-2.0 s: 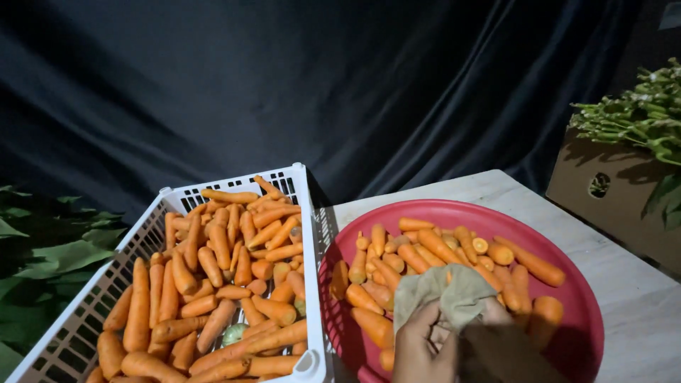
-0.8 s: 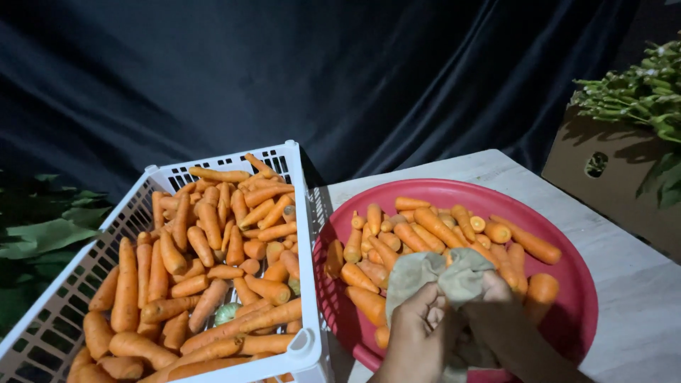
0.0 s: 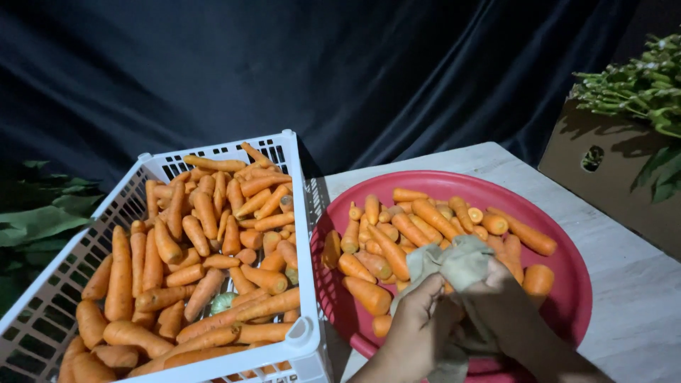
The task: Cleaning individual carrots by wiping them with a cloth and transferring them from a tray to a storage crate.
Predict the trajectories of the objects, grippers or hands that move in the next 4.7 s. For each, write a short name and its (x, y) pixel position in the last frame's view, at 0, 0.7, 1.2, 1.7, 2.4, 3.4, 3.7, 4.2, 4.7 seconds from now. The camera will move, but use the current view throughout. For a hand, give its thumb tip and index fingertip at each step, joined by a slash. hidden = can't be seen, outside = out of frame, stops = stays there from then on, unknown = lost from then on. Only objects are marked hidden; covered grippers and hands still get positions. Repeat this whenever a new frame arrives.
small tapered carrot: (448, 285) (469, 285) (451, 283) (460, 280) (447, 285) (439, 289) (446, 259) (444, 265) (454, 265)
grey-green cloth: (455, 271) (476, 268) (457, 258) (476, 281) (461, 269) (451, 278) (463, 271) (460, 269) (476, 282)
left hand: (454, 298)/(466, 295) (478, 304)/(482, 309) (471, 301)/(450, 289) (460, 296)/(464, 285) (450, 286)/(448, 272) (447, 284)/(436, 261) (455, 287)/(447, 266) (450, 289)/(443, 264) (442, 287)/(452, 269)
right hand: (456, 277)/(451, 271) (469, 289)/(472, 276) (458, 259)/(455, 272) (479, 258)/(470, 276) (461, 259)/(454, 272) (439, 272)/(434, 277) (458, 256)/(454, 270) (446, 311)/(449, 273) (484, 265)/(480, 279)

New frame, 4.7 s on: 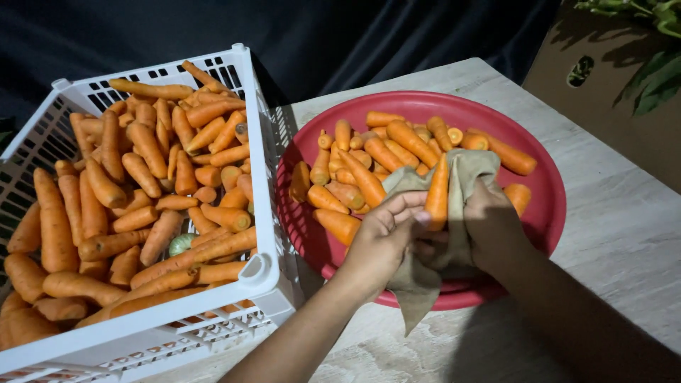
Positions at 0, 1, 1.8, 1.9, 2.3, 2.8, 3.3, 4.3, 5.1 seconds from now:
small tapered carrot: (437, 195) (426, 205) (435, 210) (442, 206) (430, 217) (433, 209) (425, 198) (427, 208) (437, 201)
grey-green cloth: (458, 211) (443, 200) (455, 207) (461, 212) (450, 206) (457, 212) stops
left hand: (423, 218)/(435, 199) (433, 214)/(441, 206) (434, 216)/(446, 205) (438, 218)/(452, 204) (426, 213)/(443, 199) (419, 207)/(440, 194) (423, 203)/(434, 197) (423, 224)/(428, 195) (437, 222)/(423, 201)
right hand: (467, 193)/(462, 207) (442, 189)/(435, 200) (453, 170)/(440, 202) (451, 171)/(440, 201) (449, 180)/(439, 199) (461, 182)/(456, 187) (439, 207)/(441, 201) (451, 210)/(452, 205) (463, 183)/(452, 183)

